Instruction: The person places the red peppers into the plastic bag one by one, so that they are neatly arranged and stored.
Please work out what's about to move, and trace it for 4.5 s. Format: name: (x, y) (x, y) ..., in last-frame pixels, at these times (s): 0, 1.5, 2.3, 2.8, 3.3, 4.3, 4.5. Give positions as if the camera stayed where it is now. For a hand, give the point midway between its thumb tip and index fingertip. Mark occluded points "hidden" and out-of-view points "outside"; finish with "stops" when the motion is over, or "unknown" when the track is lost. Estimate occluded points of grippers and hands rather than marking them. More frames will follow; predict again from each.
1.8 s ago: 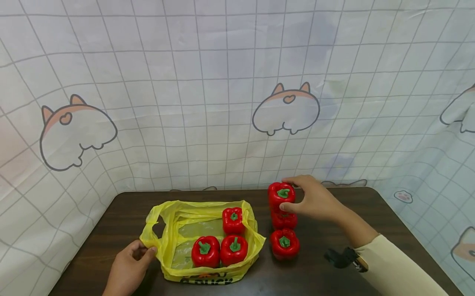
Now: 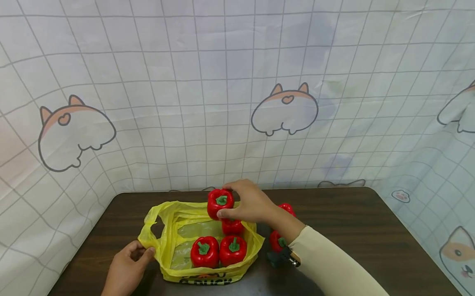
red bell pepper: (220, 203) (208, 219) (209, 224) stops
right hand: (221, 199) (208, 212) (208, 212) (211, 210) (224, 212) (253, 220) (258, 222)

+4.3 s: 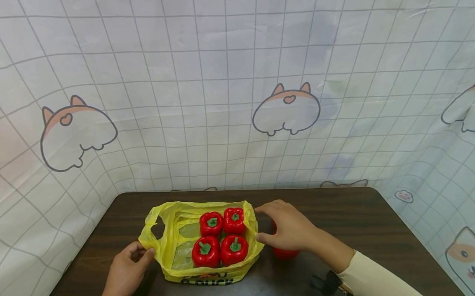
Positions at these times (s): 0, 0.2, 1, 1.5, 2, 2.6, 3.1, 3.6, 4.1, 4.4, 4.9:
red bell pepper: (285, 252) (285, 252) (285, 252) (285, 252) (287, 248) (287, 250) (283, 245) (276, 229) (259, 226) (247, 222) (231, 224)
right hand: (254, 221) (259, 222) (279, 233) (287, 239) (287, 241) (284, 244) (281, 238) (275, 220) (261, 214) (251, 212) (235, 215)

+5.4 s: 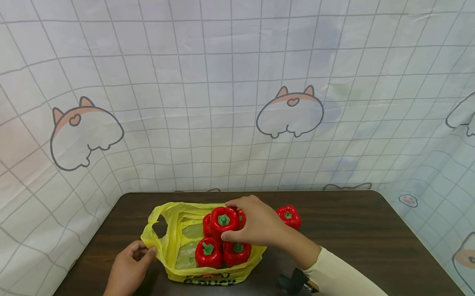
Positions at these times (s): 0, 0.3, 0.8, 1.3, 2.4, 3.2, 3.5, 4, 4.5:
red bell pepper: (225, 223) (216, 224) (207, 228) (195, 232) (180, 240) (177, 250) (176, 251) (179, 252) (179, 254)
right hand: (224, 217) (217, 218) (207, 222) (195, 225) (179, 236) (177, 247) (177, 248) (180, 243) (198, 230)

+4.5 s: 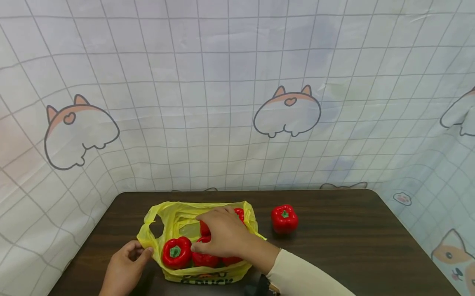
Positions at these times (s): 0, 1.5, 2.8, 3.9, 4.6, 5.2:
red bell pepper: (284, 219) hidden (283, 218) (282, 210) (271, 196) (258, 188)
right hand: (195, 230) (253, 217) (282, 213) (281, 205) (271, 192) (258, 185)

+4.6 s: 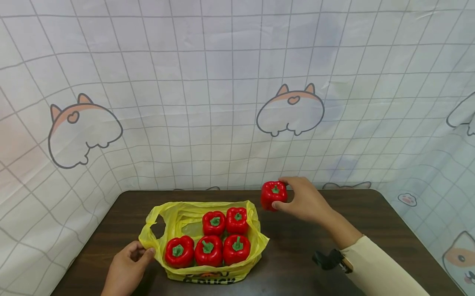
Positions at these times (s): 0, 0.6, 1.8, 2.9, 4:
red bell pepper: (274, 195) (261, 187) (222, 194) (197, 207) (189, 219)
right hand: (274, 191) (262, 184) (225, 189) (200, 202) (192, 213)

